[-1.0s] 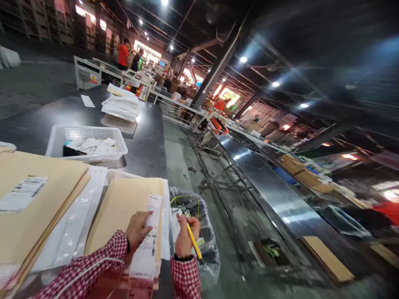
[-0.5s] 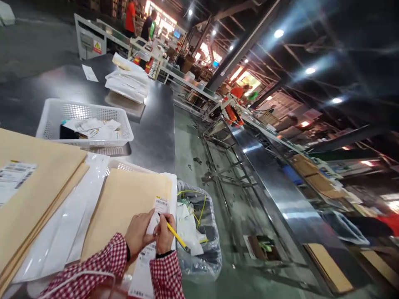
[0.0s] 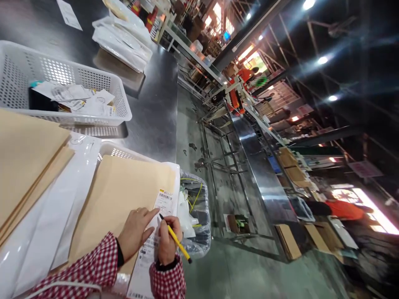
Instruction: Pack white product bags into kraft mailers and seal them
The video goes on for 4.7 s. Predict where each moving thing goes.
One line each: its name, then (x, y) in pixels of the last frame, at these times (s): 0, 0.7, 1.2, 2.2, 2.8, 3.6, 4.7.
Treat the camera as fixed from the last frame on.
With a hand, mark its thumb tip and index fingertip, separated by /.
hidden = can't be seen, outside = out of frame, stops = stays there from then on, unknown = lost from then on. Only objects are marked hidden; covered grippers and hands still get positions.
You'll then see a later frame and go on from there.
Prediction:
yellow pen: (176, 239) (169, 241) (168, 241) (168, 241) (169, 242) (171, 242) (178, 236)
right hand: (164, 221)/(163, 222) (160, 222)/(156, 225) (159, 222)/(155, 224) (158, 222)/(154, 227) (161, 221)/(156, 227) (163, 222)/(159, 226) (168, 217)/(174, 213)

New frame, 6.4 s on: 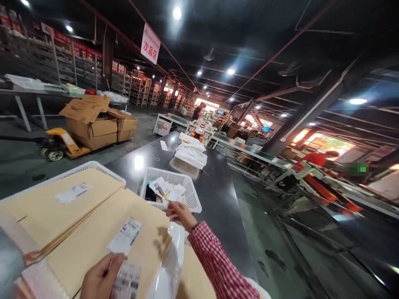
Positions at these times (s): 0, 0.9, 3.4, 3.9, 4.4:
strip of shipping labels: (127, 281) hidden outside outside hidden
kraft bubble mailer: (195, 278) (195, 278) (195, 278) (195, 278) outside
left hand: (125, 250)/(126, 263) outside outside outside unknown
right hand: (170, 203)/(171, 207) outside outside outside outside

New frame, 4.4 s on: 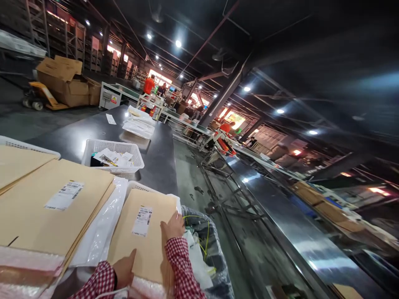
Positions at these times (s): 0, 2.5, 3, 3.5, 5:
strip of shipping labels: hidden (107, 298) (109, 286) (123, 262) (136, 295)
kraft bubble mailer: (143, 237) (138, 230) (144, 237) hidden hidden
kraft bubble mailer: hidden hidden (227, 223) hidden (143, 242)
white shipping label: (142, 221) (134, 207) (142, 217) hidden hidden
right hand: (162, 222)/(170, 210) (159, 217)/(150, 213) (235, 225)/(234, 220) unknown

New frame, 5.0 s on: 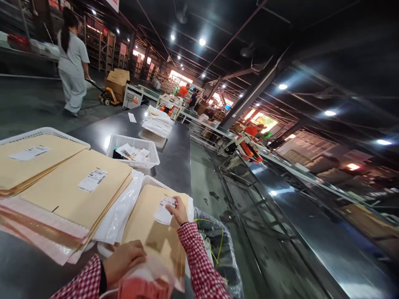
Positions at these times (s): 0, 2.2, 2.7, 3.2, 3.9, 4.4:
strip of shipping labels: (145, 278) (151, 269) (140, 232) (143, 253) hidden hidden
kraft bubble mailer: hidden (199, 219) (159, 227) stops
white shipping label: (165, 210) (156, 216) hidden hidden hidden hidden
white shipping label: hidden hidden hidden hidden (171, 209) (154, 217)
left hand: (148, 256)/(146, 264) (151, 247)/(146, 260) (140, 207)/(140, 215) (149, 235)/(149, 219) unknown
right hand: (170, 204)/(173, 200) (235, 217)/(233, 221) (157, 245)/(153, 234) (154, 236)/(155, 226) (177, 200)/(177, 203) (156, 217)/(161, 203)

